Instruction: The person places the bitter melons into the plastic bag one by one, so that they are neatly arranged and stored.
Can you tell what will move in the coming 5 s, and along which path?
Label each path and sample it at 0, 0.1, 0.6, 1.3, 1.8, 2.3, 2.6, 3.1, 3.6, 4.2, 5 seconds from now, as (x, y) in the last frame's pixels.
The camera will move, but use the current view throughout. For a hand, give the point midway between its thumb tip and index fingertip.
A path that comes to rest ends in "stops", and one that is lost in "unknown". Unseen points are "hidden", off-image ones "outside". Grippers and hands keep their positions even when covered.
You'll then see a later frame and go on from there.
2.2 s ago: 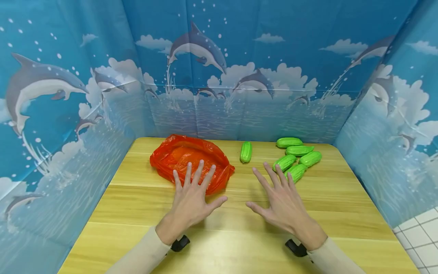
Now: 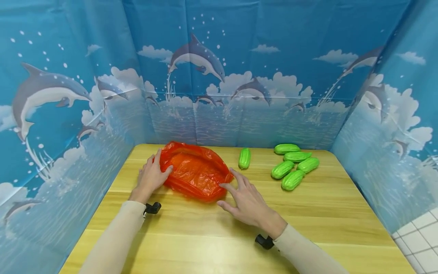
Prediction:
red plastic bag: (196, 172) (196, 172) (203, 178) (212, 189) (220, 193) (228, 196) (231, 196) (230, 196) (231, 196) (234, 197) (236, 198)
left hand: (173, 157) (172, 157) (174, 165) (181, 178) (189, 184) (195, 188) (197, 189) (197, 184) (200, 184) (204, 186) (205, 187)
right hand: (226, 194) (226, 194) (238, 189) (252, 186) (265, 182) (275, 180) (282, 178) (301, 175) (303, 173) (299, 172) (298, 173)

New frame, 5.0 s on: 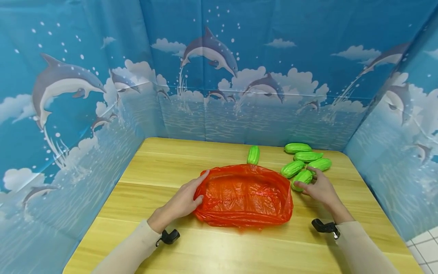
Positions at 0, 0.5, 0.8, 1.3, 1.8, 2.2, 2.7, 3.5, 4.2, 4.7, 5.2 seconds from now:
green bitter melon: (302, 180) (303, 181) (304, 180) (303, 174) (301, 171) (301, 169) (291, 168) (269, 174) (247, 181) (236, 186) (227, 190)
right hand: (309, 173) (310, 174) (311, 174) (311, 170) (309, 167) (306, 161) (297, 160) (272, 167) (250, 174) (239, 179) (230, 184)

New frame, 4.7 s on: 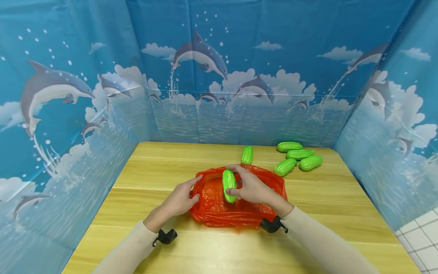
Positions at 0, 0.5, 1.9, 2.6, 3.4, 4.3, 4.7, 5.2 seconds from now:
green bitter melon: (230, 186) (222, 190) (208, 193) stops
right hand: (233, 178) (224, 184) (219, 183) (240, 159) (256, 143) (253, 145) (253, 144) (249, 151)

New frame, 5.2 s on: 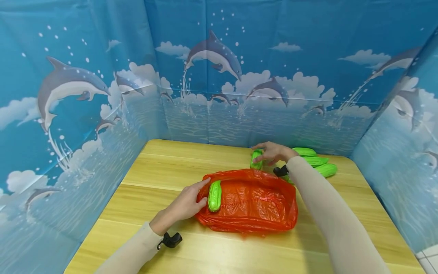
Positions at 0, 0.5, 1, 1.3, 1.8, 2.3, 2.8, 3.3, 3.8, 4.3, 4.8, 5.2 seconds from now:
green bitter melon: (257, 160) (257, 159) (257, 158) (258, 157) (259, 153) (258, 151) (259, 152) (259, 154) (256, 160) (253, 165) (252, 171) (250, 175)
right hand: (259, 155) (259, 157) (260, 155) (262, 152) (262, 149) (262, 148) (262, 150) (262, 152) (259, 158) (257, 162) (255, 167) (253, 171)

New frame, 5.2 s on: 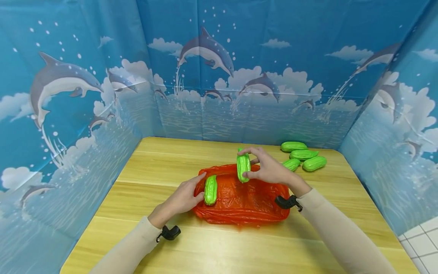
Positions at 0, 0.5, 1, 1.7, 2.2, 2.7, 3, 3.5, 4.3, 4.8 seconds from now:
green bitter melon: (244, 168) (240, 174) (236, 180) (233, 186) (231, 188) (228, 189) (224, 192) stops
right hand: (247, 165) (242, 170) (239, 175) (235, 182) (233, 185) stops

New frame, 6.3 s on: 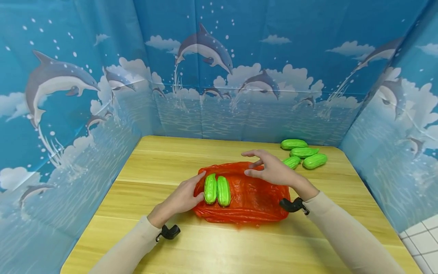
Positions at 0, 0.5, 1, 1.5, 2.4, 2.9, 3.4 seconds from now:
right hand: (250, 163) (260, 155) (269, 150) (279, 149) (291, 155) stops

